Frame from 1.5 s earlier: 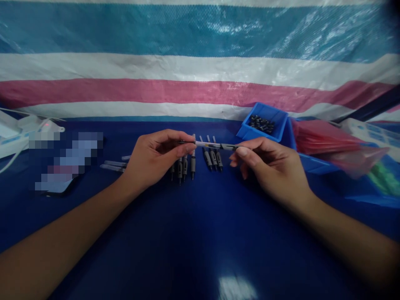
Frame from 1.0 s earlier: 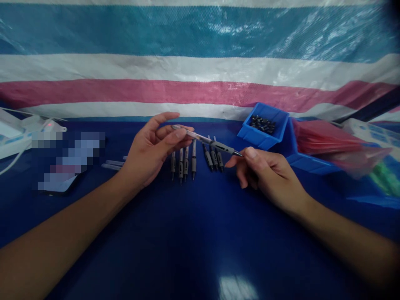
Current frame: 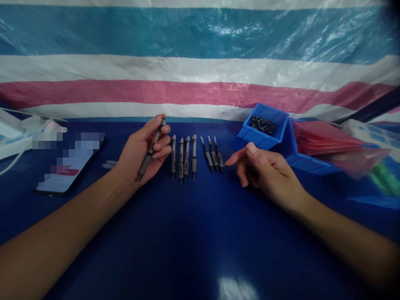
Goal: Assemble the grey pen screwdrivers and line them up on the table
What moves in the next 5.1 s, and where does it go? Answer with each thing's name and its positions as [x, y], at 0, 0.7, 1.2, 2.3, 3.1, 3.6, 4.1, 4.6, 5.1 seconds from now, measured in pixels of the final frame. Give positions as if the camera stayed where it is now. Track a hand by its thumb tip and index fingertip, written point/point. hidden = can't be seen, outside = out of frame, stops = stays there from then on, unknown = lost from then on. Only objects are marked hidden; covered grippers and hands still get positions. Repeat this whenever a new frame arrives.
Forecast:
grey pen screwdriver: [151, 151] [150, 152] [148, 153] [146, 151] [147, 152] [153, 142] [151, 145] [152, 148] [152, 149]
left hand: [161, 119]/[163, 119] [162, 115]/[161, 119] [159, 115]/[159, 118] [156, 114]/[159, 112] [153, 116]/[157, 112] [157, 115]/[162, 105] [158, 118]/[163, 104] [161, 122]/[165, 109] [159, 125]/[166, 110]

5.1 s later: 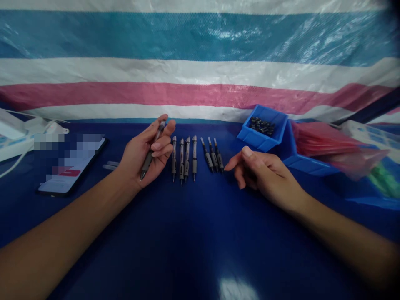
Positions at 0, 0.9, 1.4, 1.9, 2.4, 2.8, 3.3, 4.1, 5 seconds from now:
grey pen screwdriver: [153, 150] [152, 151] [148, 155] [151, 153] [158, 153] [167, 164] [167, 163] [167, 161] hidden
left hand: [159, 126]/[166, 111] [156, 119]/[160, 114] [155, 126]/[159, 114] [155, 118]/[157, 119] [165, 118]/[169, 112] [180, 132]/[186, 130] [205, 168]/[200, 153] [166, 114]/[196, 133] [208, 185]/[204, 158]
right hand: [240, 146]/[227, 172] [241, 145]/[226, 172] [238, 146]/[225, 172] [239, 147]/[224, 171] [238, 147]/[225, 172] [238, 148]/[225, 173] [236, 148]/[225, 173] [237, 148]/[223, 173] [218, 188]/[204, 173]

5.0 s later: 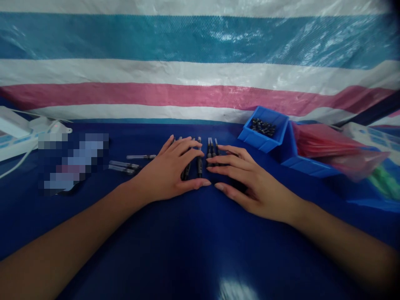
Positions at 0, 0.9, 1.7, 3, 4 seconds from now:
left hand: [208, 185]/[205, 158] [208, 176]/[201, 157] [208, 171]/[202, 155] [143, 160]/[141, 158] [176, 120]/[179, 116]
right hand: [218, 188]/[205, 173] [218, 185]/[211, 176] [221, 176]/[213, 165] [220, 177]/[210, 166] [225, 170]/[218, 162]

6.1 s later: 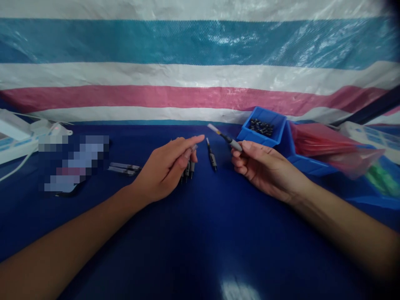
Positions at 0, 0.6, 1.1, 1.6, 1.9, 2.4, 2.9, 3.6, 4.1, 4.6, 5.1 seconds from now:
grey pen grip with insert: [227, 139] [224, 137] [227, 139] [226, 136] [229, 145] [226, 141] [228, 138] [225, 137] [217, 149] [221, 154] [222, 152]
left hand: [190, 153]/[210, 139] [196, 149]/[198, 141] [189, 139]/[196, 140] [194, 146]/[193, 140] [192, 143]/[192, 141] [192, 144]/[190, 139] [189, 144]/[190, 131] [187, 149]/[196, 134] [195, 152]/[199, 150] [197, 161]/[206, 154] [197, 158]/[203, 151]
right hand: [240, 144]/[237, 147] [240, 144]/[237, 142] [238, 149]/[239, 142] [240, 144]/[239, 142] [243, 140]/[239, 143] [239, 150]/[240, 145] [241, 147]/[239, 144] [241, 144]/[238, 142] [234, 155]/[232, 152] stops

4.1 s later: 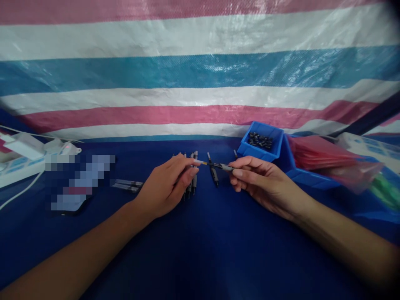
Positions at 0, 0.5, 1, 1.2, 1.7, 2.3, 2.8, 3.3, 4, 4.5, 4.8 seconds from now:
clear pen barrel: hidden hidden hidden hidden hidden [195, 168] [198, 177] [198, 179] stops
grey pen grip with insert: [217, 166] [222, 170] [222, 168] [221, 170] [221, 172] [219, 169] [217, 177] [216, 179] [216, 181] stops
left hand: [196, 169]/[200, 167] [199, 177]/[207, 171] [199, 175]/[204, 167] [198, 175]/[205, 167] [200, 178]/[206, 167] [194, 171]/[199, 166] [200, 181]/[206, 176] [202, 183]/[207, 178] [202, 184]/[208, 178] [202, 184]/[209, 178] [202, 185]/[213, 177]
right hand: [234, 172]/[232, 168] [235, 170]/[232, 166] [235, 169]/[231, 166] [235, 169]/[230, 165] [232, 176]/[231, 168] [231, 173]/[230, 169] [228, 182]/[223, 175] [231, 186]/[226, 175] [231, 185]/[224, 179] [227, 189]/[228, 187] [228, 187]/[226, 185]

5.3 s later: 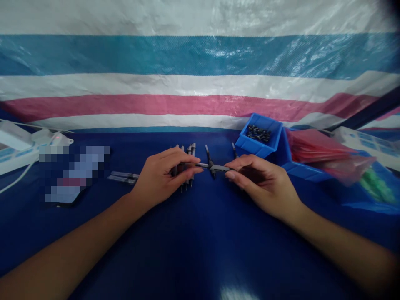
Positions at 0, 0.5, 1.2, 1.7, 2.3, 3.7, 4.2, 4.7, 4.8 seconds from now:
clear pen barrel: [193, 165] [197, 175] [192, 169] [191, 169] [192, 170] [163, 152] stops
grey pen grip with insert: [219, 167] [224, 175] [221, 168] [220, 169] [221, 172] [154, 176] [151, 177] stops
left hand: [199, 169]/[200, 162] [204, 179]/[208, 170] [200, 174]/[203, 165] [202, 176]/[204, 166] [202, 176]/[205, 167] [172, 137]/[170, 133] [168, 135]/[168, 132] [170, 136]/[168, 135] [171, 136]/[168, 137]
right hand: [226, 175]/[226, 169] [235, 164]/[231, 184] [229, 174]/[225, 156] [227, 176]/[225, 167] [225, 179]/[223, 172] [223, 188]/[223, 200] stops

